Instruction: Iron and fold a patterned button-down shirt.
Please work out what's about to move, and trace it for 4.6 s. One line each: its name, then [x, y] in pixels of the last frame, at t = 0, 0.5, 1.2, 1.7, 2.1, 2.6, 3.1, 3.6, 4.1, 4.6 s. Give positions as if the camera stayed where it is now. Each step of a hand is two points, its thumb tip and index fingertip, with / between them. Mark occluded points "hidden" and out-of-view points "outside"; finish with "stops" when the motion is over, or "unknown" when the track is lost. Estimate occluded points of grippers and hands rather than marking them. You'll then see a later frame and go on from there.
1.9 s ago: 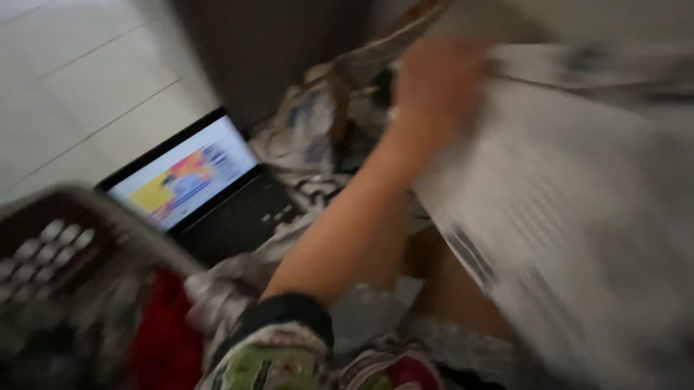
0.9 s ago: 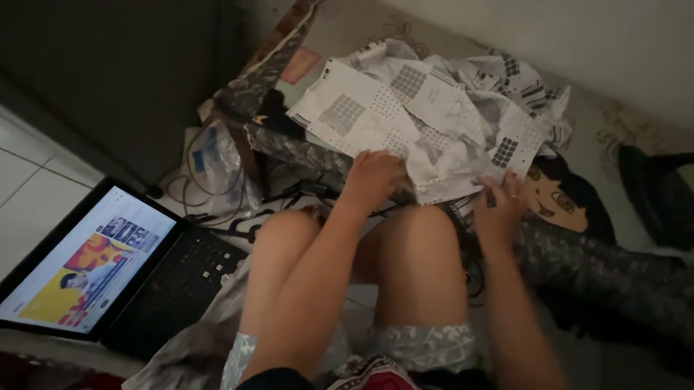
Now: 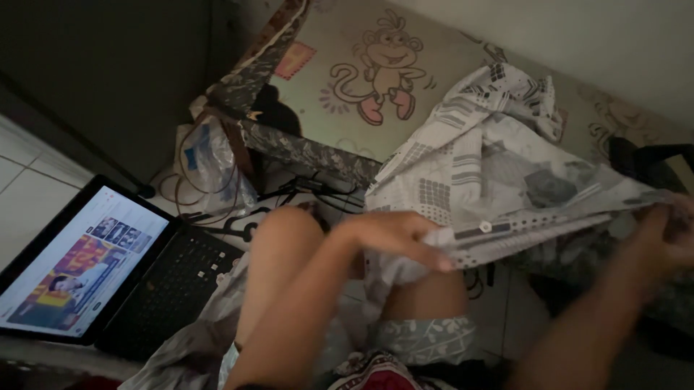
white patterned button-down shirt: [488, 184] [473, 232] [472, 230] [457, 228] [462, 234] [447, 233] [447, 207] [449, 208] [447, 213] [452, 210]
left hand: [443, 265]/[444, 261] [374, 183]/[352, 180] [394, 172]/[384, 165] [402, 176]/[398, 164] [457, 196]/[455, 190] [404, 127]/[411, 133] [415, 144]/[413, 118] [400, 157]/[396, 147] [365, 115]/[362, 100] [379, 123]/[375, 119]
right hand: [656, 206]/[659, 198] [630, 276]/[619, 277] [600, 244]/[585, 240] [565, 242]/[564, 243] [533, 186]/[540, 181] [437, 213]/[446, 203] [548, 185]/[567, 166] [603, 166]/[622, 155] [579, 213]/[566, 202] [539, 220]/[550, 212]

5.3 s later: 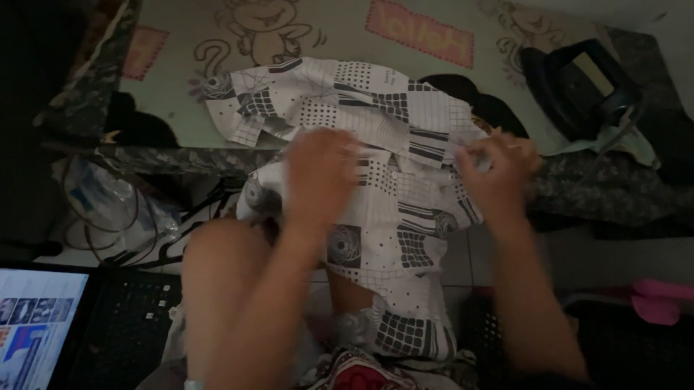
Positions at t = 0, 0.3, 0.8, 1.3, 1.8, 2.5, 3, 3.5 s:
white patterned button-down shirt: [374, 179] [350, 179] [351, 177] [346, 178] [345, 167] [347, 164] [343, 159] [349, 161]
left hand: [347, 155]/[353, 143] [394, 184]/[393, 177] [408, 180]/[400, 179] [403, 182]/[399, 174] [399, 178]/[398, 171] [400, 176]/[403, 166] [402, 162]/[398, 162] [406, 169]/[406, 161]
right hand: [452, 162]/[464, 154] [409, 168]/[408, 149] [420, 162]/[424, 152] [415, 178]/[421, 169] [413, 168]/[422, 164] [419, 170]/[421, 166] [416, 165]/[420, 163] [433, 152]/[429, 165]

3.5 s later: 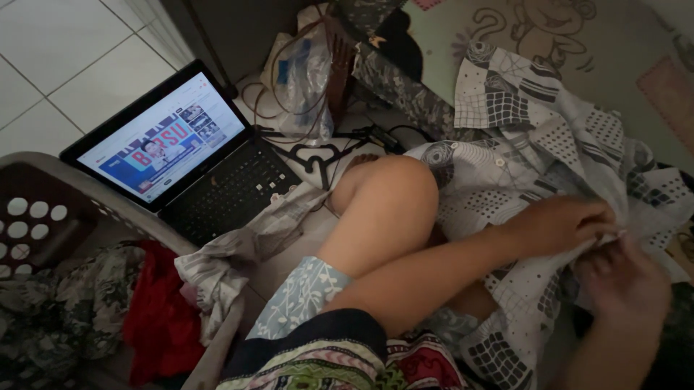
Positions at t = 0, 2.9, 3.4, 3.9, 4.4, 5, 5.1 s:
white patterned button-down shirt: [537, 184] outside [500, 181] [490, 175] [520, 168] [508, 172] [513, 172]
left hand: [608, 229]/[605, 223] outside [281, 184]/[314, 174] [573, 311]/[566, 304] [620, 316]/[587, 309] [619, 313]/[589, 315] [623, 323]/[599, 321]

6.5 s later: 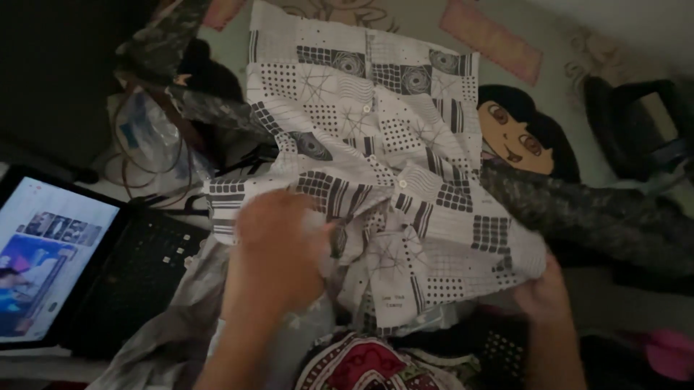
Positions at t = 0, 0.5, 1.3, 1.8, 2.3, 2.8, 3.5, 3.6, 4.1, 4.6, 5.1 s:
white patterned button-down shirt: [374, 163] [383, 166] [381, 170] [368, 181] [363, 198] [358, 192] [360, 197] [359, 199] [362, 199] stops
left hand: [341, 226]/[323, 210] [287, 231]/[262, 218] [266, 235]/[251, 236] [226, 301]/[233, 291] [235, 305]/[213, 301] [357, 105]/[351, 103] [366, 104]/[366, 104] [366, 105]/[366, 105] [364, 102]/[365, 101] [378, 103]/[366, 105] [371, 100]/[369, 104]
right hand: [531, 246]/[518, 234] [546, 260]/[562, 247] [471, 272]/[473, 262] [415, 287]/[434, 290] [438, 307]/[462, 309] [363, 110]/[389, 109] [382, 103]/[384, 103] [381, 103]/[383, 101] [386, 103]/[378, 103] [376, 110]/[377, 107] [374, 108]/[379, 107]

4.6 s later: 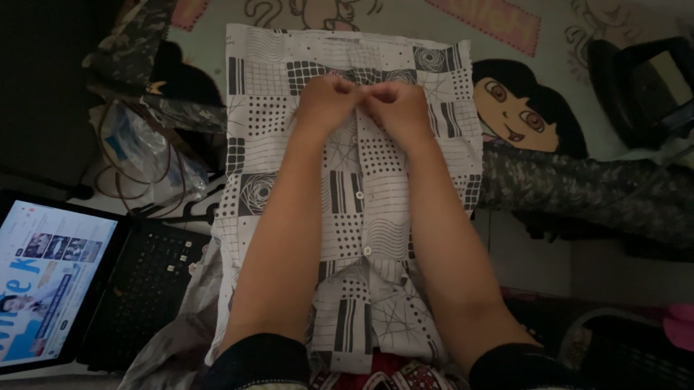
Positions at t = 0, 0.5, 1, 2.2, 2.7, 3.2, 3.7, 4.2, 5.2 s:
left hand: [365, 90]/[353, 93] [358, 88]/[357, 91] [355, 79]/[354, 83] [350, 148]/[343, 144] [360, 145]/[355, 142] [363, 141]/[361, 142] [361, 138]/[360, 139] [364, 138]/[363, 140] [362, 134]/[364, 134]
right hand: [364, 98]/[364, 95] [362, 96]/[367, 95] [367, 89]/[367, 88] [359, 154]/[372, 142] [375, 135]/[381, 137] [377, 147]/[385, 142] [374, 141]/[380, 140] [373, 139]/[377, 133] [374, 141]/[373, 136]

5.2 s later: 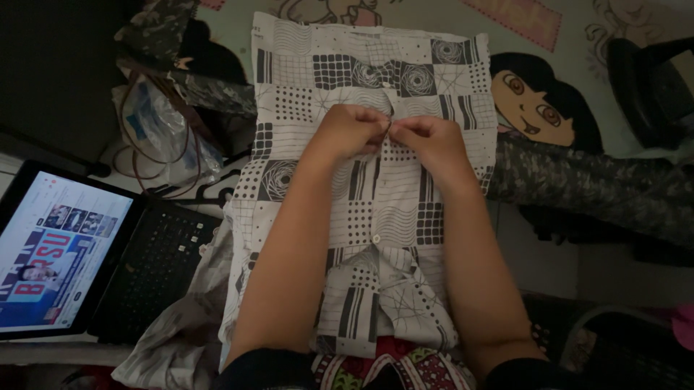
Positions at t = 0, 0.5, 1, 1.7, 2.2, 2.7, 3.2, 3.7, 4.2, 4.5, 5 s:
white patterned button-down shirt: [371, 184] [371, 182] [370, 183] [377, 191] [360, 199] [362, 188] [501, 192] [602, 162] [384, 30] [389, 34] [398, 75]
left hand: [384, 124]/[385, 125] [381, 118]/[378, 123] [378, 116]/[372, 117] [398, 116]/[395, 106] [281, 212]/[265, 181] [247, 265]/[227, 233] [400, 281]/[430, 222] [527, 91]/[557, 72] [235, 9]/[276, 53] [294, 59]/[297, 70] [236, 103]/[225, 95]
right hand: [395, 132]/[393, 127] [388, 132]/[391, 126] [385, 132]/[390, 127] [415, 119]/[408, 123] [467, 263]/[460, 248] [550, 235]/[524, 226] outside unknown

